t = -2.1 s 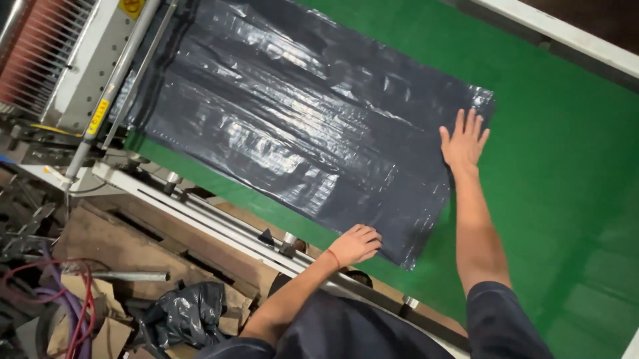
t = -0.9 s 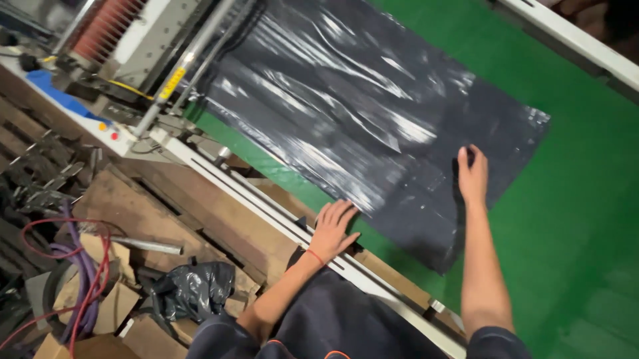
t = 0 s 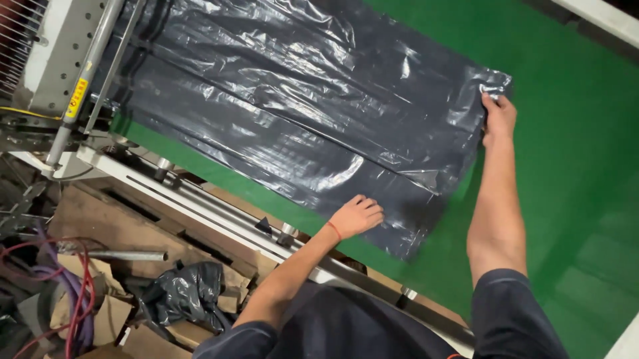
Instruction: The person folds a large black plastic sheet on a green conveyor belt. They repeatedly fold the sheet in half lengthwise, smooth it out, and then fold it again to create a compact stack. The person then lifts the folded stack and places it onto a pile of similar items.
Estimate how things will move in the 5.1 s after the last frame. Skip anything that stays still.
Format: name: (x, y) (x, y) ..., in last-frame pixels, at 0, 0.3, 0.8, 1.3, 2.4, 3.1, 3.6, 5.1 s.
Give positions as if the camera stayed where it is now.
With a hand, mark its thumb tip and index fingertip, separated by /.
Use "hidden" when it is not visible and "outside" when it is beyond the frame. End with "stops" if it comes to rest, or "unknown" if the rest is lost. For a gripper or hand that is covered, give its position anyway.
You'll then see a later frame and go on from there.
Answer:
stack of black plastic sheets: (305, 108) (305, 106) (314, 109) (316, 109) (530, 210) outside outside hidden
stack of black plastic sheets: hidden hidden hidden hidden (266, 63) (266, 63) hidden (324, 129)
left hand: (385, 219)/(376, 218) (382, 226)/(377, 219) (379, 236)/(377, 232) (366, 250)/(366, 238) (477, 246)/(470, 259) outside outside (384, 250)/(386, 226)
right hand: (482, 92)/(485, 94) (481, 85)/(488, 83) (486, 83)/(512, 74) (451, 115)/(461, 107) (577, 318)/(544, 312) outside outside (538, 260)/(530, 253)

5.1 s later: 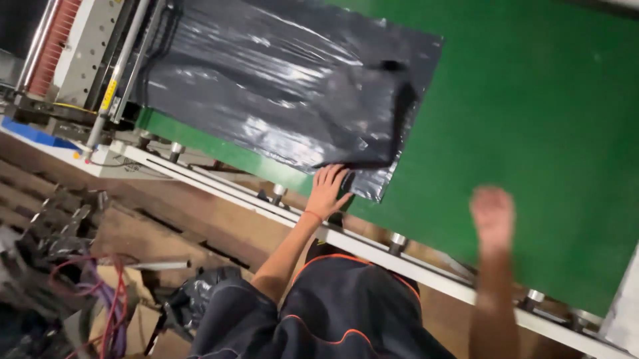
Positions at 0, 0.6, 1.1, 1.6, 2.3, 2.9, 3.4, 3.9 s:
stack of black plastic sheets: (280, 88) (281, 86) (279, 86) (275, 75) (274, 89) (282, 93) (281, 89) (279, 81)
left hand: (351, 193)/(346, 168) (361, 190)/(361, 178) (350, 198)/(352, 185) (260, 138)/(252, 116) (313, 180)/(306, 155) (350, 173)/(347, 168) (340, 186)/(338, 180) (309, 184)/(303, 167)
right hand: (507, 197)/(499, 192) (420, 102)/(421, 112) (407, 107)/(423, 97) (334, 137)/(350, 121) (430, 103)/(402, 108) (426, 64)/(433, 75) (426, 71)/(444, 61) (390, 71)/(396, 68)

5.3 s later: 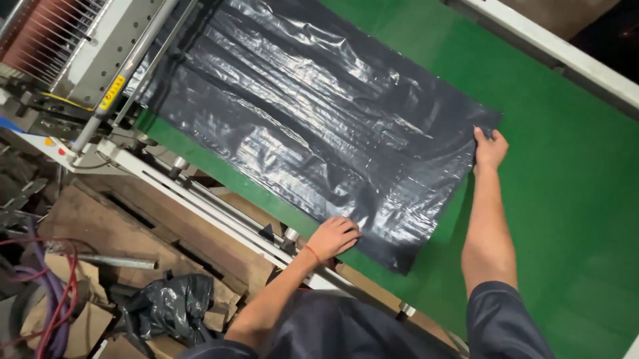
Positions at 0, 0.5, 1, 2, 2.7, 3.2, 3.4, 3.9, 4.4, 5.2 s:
stack of black plastic sheets: (315, 125) (319, 116) (327, 118) (321, 122) (325, 119) (323, 119) (323, 121) (315, 124) (325, 119) (323, 121)
left hand: (360, 240)/(357, 236) (360, 249)/(359, 229) (350, 242)/(345, 216) (369, 248)/(371, 239) (364, 249)/(367, 241) (363, 254)/(362, 233) (358, 252)/(355, 227) (382, 245)/(379, 232) (383, 246)/(384, 234) (376, 259)/(377, 247)
right hand: (477, 127)/(496, 129) (439, 143)/(458, 130) (437, 148)/(456, 134) (478, 123)/(483, 125) (477, 125)/(487, 141) (466, 122)/(495, 117) (439, 138)/(447, 133) (486, 135)/(483, 140) (487, 111)/(492, 113) (387, 182)/(408, 161)

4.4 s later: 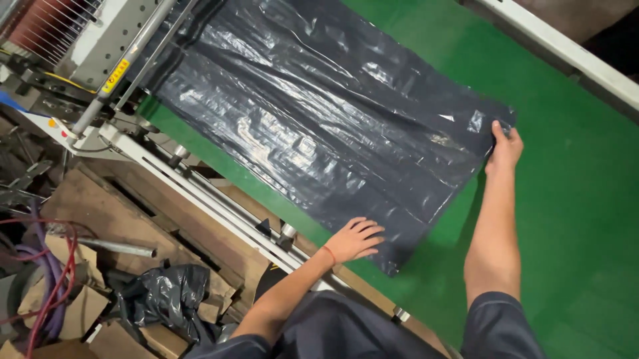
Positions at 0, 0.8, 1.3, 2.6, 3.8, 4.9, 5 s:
stack of black plastic sheets: (329, 120) (327, 121) (321, 114) (317, 120) (312, 115) (318, 120) (321, 122)
left hand: (380, 251)/(381, 239) (372, 263)/(374, 252) (324, 242)/(326, 219) (379, 247)/(374, 244) (357, 244)/(341, 200) (334, 230)/(331, 209) (324, 223)/(317, 200)
right hand: (495, 120)/(500, 123) (388, 187)/(411, 167) (399, 184)/(405, 173) (468, 168)/(466, 174) (510, 178)/(463, 162) (400, 179)/(419, 163) (399, 182)/(419, 165)

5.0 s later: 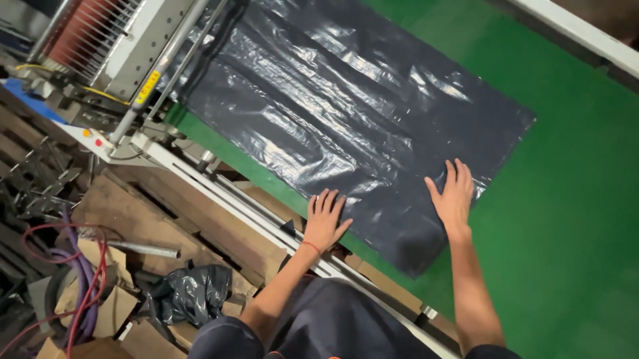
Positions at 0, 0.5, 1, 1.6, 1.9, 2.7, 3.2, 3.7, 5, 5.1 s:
left hand: (353, 221)/(346, 199) (329, 228)/(314, 206) (374, 220)/(328, 189) (391, 253)/(394, 249) (388, 251)/(388, 250) (321, 228)/(299, 210) (379, 239)/(360, 198) (397, 249)/(401, 243) (342, 245)/(332, 223) (337, 241)/(328, 221)
right hand: (428, 179)/(448, 162) (437, 169)/(452, 157) (527, 144)/(478, 137) (502, 133)/(509, 135) (502, 138)/(516, 138) (476, 145)/(474, 143) (529, 148)/(493, 144) (499, 148)/(516, 145) (472, 150)/(472, 146) (473, 149)/(472, 145)

